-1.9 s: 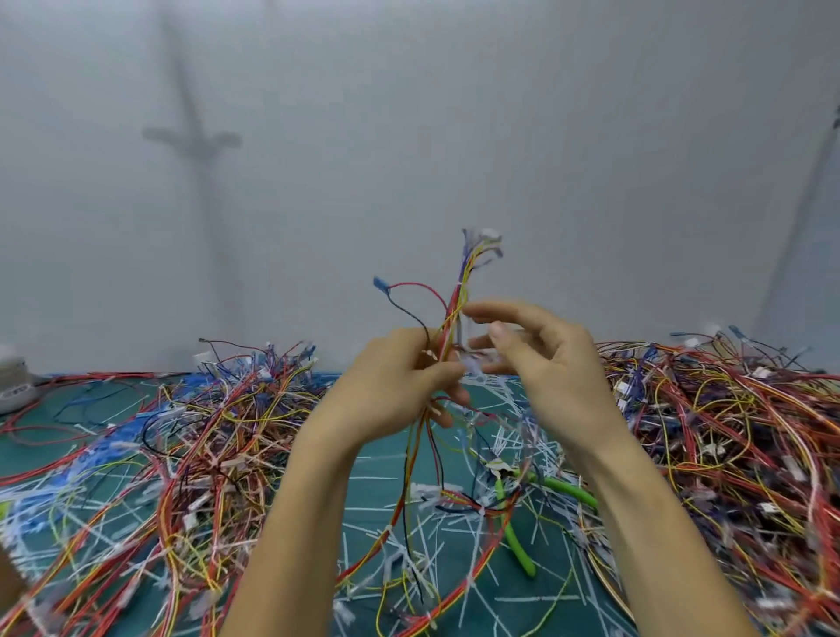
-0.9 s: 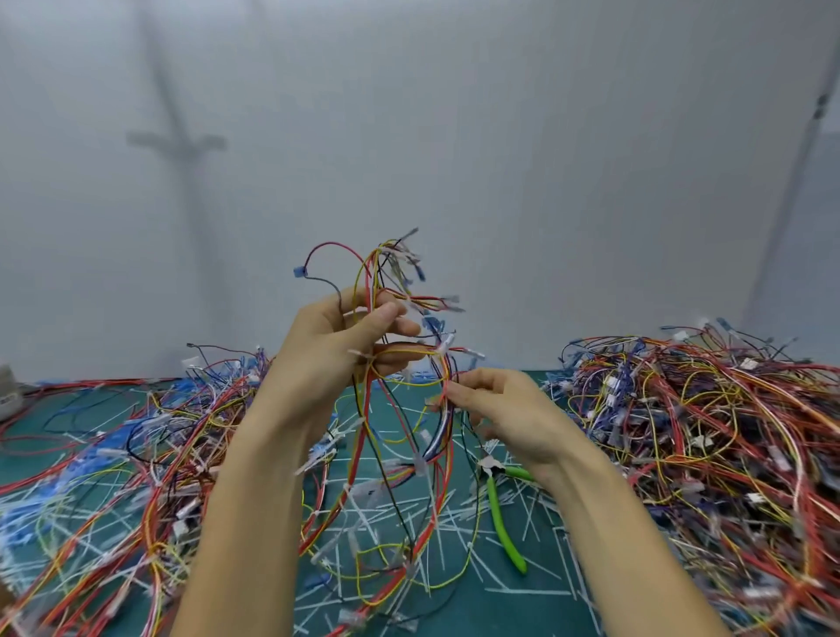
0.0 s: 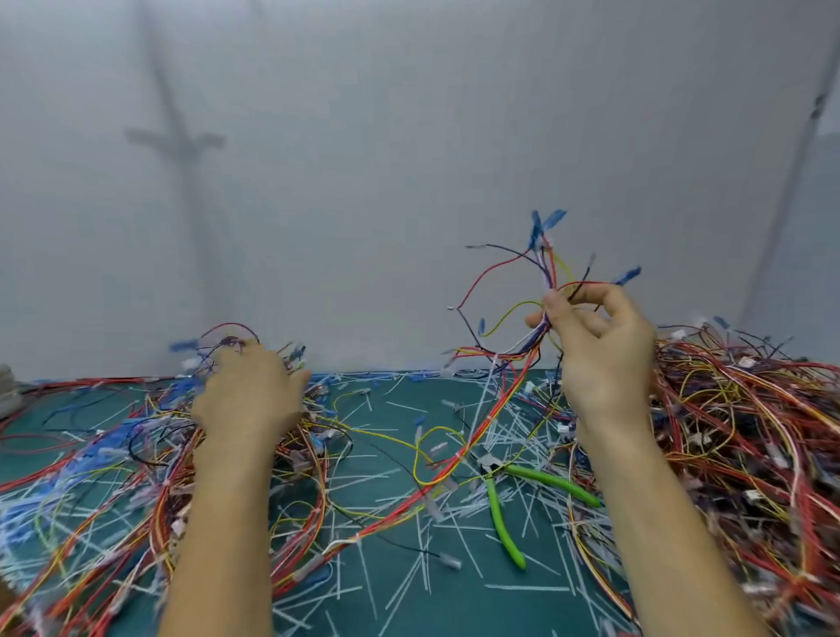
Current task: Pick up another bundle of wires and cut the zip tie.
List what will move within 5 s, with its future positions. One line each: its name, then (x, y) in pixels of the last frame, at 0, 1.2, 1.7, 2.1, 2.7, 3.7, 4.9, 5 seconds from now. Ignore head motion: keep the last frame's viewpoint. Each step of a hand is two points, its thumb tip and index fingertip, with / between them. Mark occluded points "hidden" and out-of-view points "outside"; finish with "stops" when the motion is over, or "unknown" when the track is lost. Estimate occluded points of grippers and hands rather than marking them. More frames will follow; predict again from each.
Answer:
multicolored wire bundle with blue and white connectors: (525, 361) (562, 352) (518, 363) (441, 344) (545, 319) (531, 323) (469, 372) (473, 372)
left hand: (306, 367)/(250, 365) (290, 365)/(301, 362) (531, 431)/(481, 403) (448, 316)/(428, 312) (448, 334)/(455, 348) (376, 365)/(358, 380) (475, 379)/(481, 363) (480, 383)/(492, 362)
right hand: (550, 289)/(558, 295) (592, 280)/(601, 290) (526, 284)/(536, 289) (509, 285)/(521, 275) (541, 281)/(522, 278) (519, 288)/(509, 278) (480, 326)/(480, 317) (476, 334)/(475, 323)

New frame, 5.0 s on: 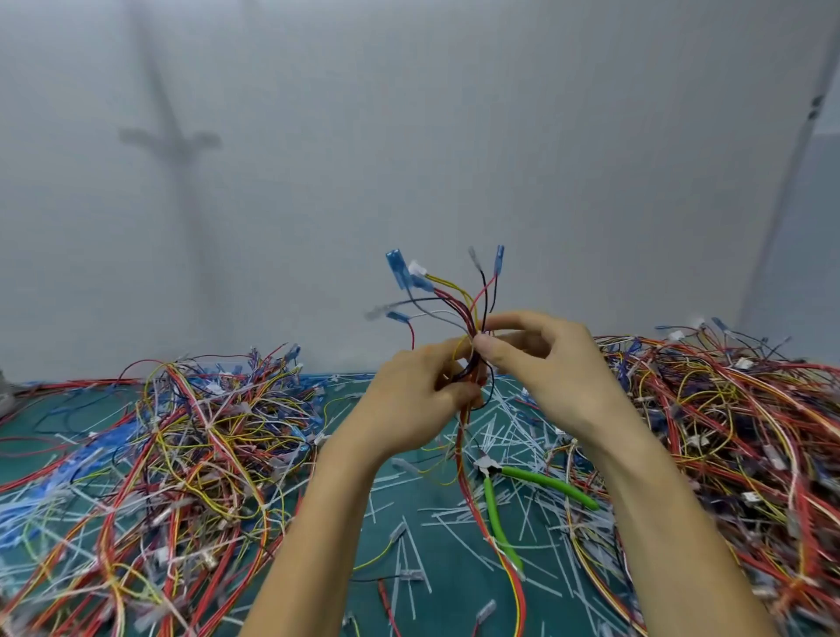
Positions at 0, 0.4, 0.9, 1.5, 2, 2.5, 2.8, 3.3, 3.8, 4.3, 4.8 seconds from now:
multicolored wire bundle with blue and white connectors: (470, 374) (505, 356) (517, 344) (516, 343) (509, 336) (468, 344) (468, 353) (420, 334) (486, 297) (521, 282) (524, 287)
left hand: (477, 385)/(489, 364) (462, 366)/(464, 349) (442, 342)/(449, 345) (387, 295)/(377, 288) (462, 312)/(453, 294) (474, 322)/(468, 311) (469, 334)/(471, 324) (400, 296)/(395, 284) (401, 285)/(409, 293) (438, 313)/(468, 365) (450, 336)/(456, 346)
right hand: (473, 335)/(472, 325) (491, 313)/(492, 303) (517, 296)/(509, 288) (510, 304)/(510, 291) (508, 294)/(516, 285) (497, 296)/(493, 276) (500, 304)/(507, 266) (432, 385)/(423, 356) (482, 316)/(492, 282) (519, 293)/(518, 265) (523, 292)/(529, 265)

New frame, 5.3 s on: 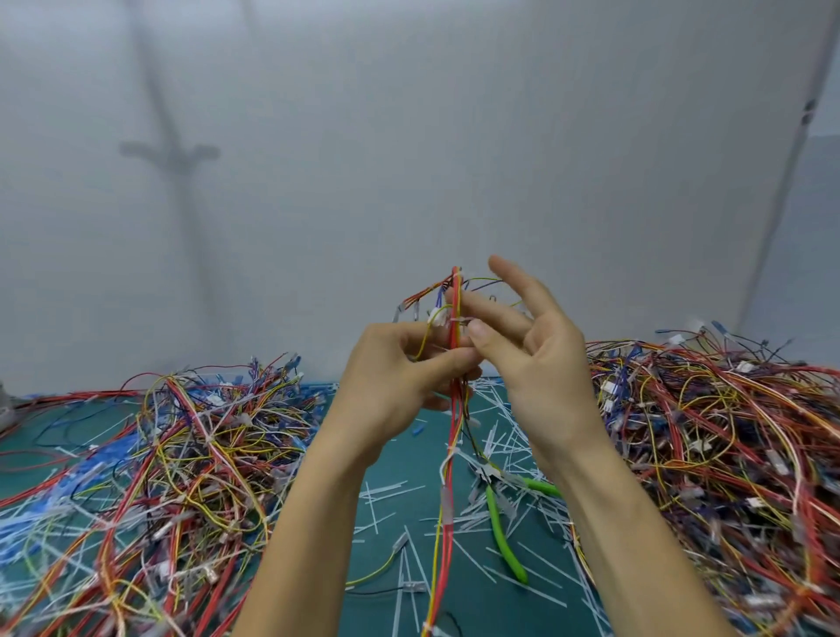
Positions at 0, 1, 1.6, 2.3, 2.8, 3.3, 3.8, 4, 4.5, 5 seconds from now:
multicolored wire bundle with blue and white connectors: (455, 335) (399, 337) (399, 335) (455, 319) (480, 337) (416, 358) (414, 348) (418, 353) (411, 360) (399, 381)
green-handled wire cutters: (503, 491) (503, 491) (503, 491) (503, 491) (503, 491) (503, 491) (498, 492) (496, 497) (516, 350) (564, 320)
left hand: (478, 350)/(478, 354) (368, 305)/(364, 298) (315, 299)/(329, 301) (443, 358)/(464, 354) (398, 413)/(438, 401) (411, 317)/(408, 311) (392, 300)/(397, 294) (402, 305)/(406, 293) (404, 309)/(422, 306) (379, 329)/(397, 333)
right hand: (470, 323)/(485, 259) (406, 399)/(420, 374) (437, 404)/(432, 393) (470, 303)/(456, 301) (475, 335)/(470, 324) (434, 416)/(432, 413) (525, 469)/(519, 464) (523, 479)/(516, 475) (527, 351)/(532, 341) (518, 308)/(550, 324)

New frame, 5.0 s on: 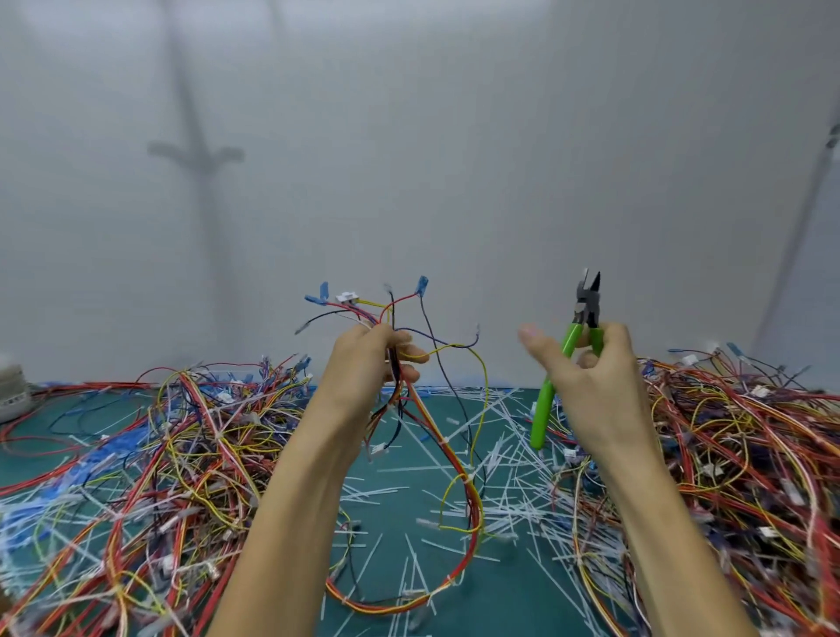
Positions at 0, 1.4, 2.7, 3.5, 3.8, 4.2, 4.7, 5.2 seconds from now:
multicolored wire bundle with blue and white connectors: (409, 387) (449, 378) (451, 377) (434, 360) (441, 366) (456, 350) (437, 339) (438, 328)
green-handled wire cutters: (577, 335) (498, 404) (494, 396) (512, 357) (494, 370) (518, 351) (495, 391) (472, 398)
left hand: (392, 335)/(409, 340) (441, 346)/(456, 317) (442, 345)/(457, 315) (402, 317)/(411, 315) (411, 325)/(421, 335) (446, 378)/(433, 295) (426, 359)/(385, 297) (430, 348)/(381, 288)
right hand: (532, 321)/(563, 338) (471, 362)/(481, 424) (469, 358)/(481, 418) (469, 368)/(483, 379) (451, 398)/(475, 390) (471, 369)/(500, 367) (468, 346)/(471, 407) (455, 355)/(455, 418)

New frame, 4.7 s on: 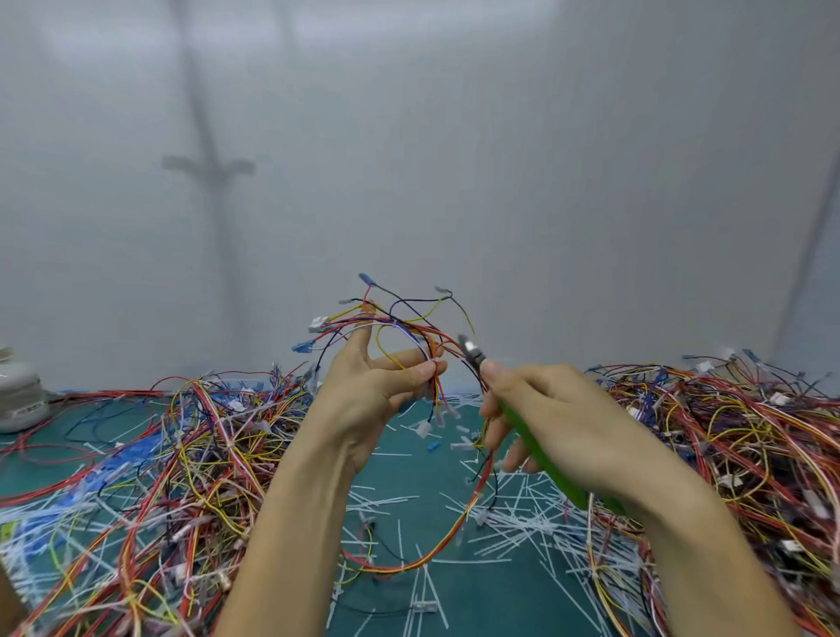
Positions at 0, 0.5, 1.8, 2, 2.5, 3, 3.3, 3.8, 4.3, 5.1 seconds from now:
multicolored wire bundle with blue and white connectors: (446, 348) (447, 337) (446, 343) (451, 351) (489, 349) (478, 351) (457, 347) (439, 344) (441, 345) (449, 349)
green-handled wire cutters: (505, 401) (482, 407) (499, 389) (531, 356) (533, 353) (524, 346) (496, 357) (491, 392) stops
left hand: (435, 368)/(394, 306) (439, 357)/(390, 297) (435, 349)/(404, 317) (431, 350)/(412, 315) (419, 328)/(451, 318) (471, 330)/(481, 331) (462, 344)/(447, 324) (443, 331)/(437, 314) (441, 331)/(436, 313) (449, 336)/(446, 317)
right hand: (478, 355)/(482, 416) (464, 364)/(465, 427) (486, 340)/(478, 403) (483, 345)/(500, 376) (492, 362)/(492, 359) (482, 354)/(483, 349) (466, 362)/(456, 354) (473, 345)/(466, 395) (472, 346)/(465, 400) (474, 342)/(470, 405)

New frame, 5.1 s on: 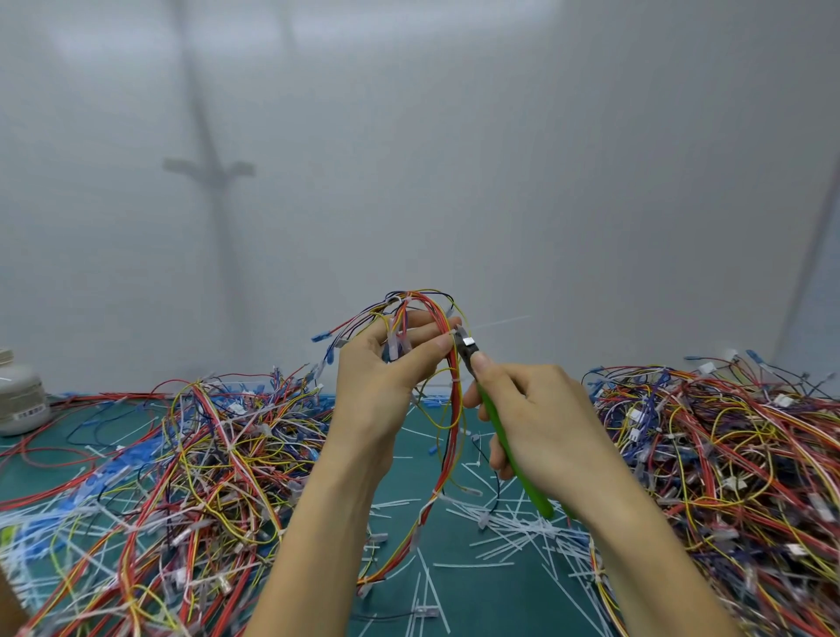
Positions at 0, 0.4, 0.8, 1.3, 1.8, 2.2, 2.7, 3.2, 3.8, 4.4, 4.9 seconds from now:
multicolored wire bundle with blue and white connectors: (450, 352) (443, 352) (463, 359) (476, 361) (447, 359) (449, 357) (453, 361) (450, 366) (465, 370) (438, 370) (436, 373)
green-handled wire cutters: (487, 397) (500, 376) (517, 357) (542, 348) (491, 400) (490, 402) (491, 402) (500, 386) (519, 358) (516, 362) (541, 347)
left hand: (450, 339)/(446, 320) (429, 315)/(434, 312) (455, 365)/(454, 306) (476, 362)/(447, 303) (441, 340)/(411, 302) (442, 338)/(413, 299) (448, 343)/(421, 302) (429, 344)/(413, 308) (454, 352)/(438, 312) (455, 354)/(427, 308) (450, 355)/(425, 319)
right hand: (475, 345)/(471, 408) (491, 328)/(472, 378) (469, 366)/(481, 368) (483, 353)/(508, 349) (478, 349)/(470, 410) (477, 353)/(473, 418) (478, 352)/(476, 416) (494, 334)/(481, 399) (468, 366)/(481, 368) (465, 359)/(477, 364) (499, 339)/(508, 345)

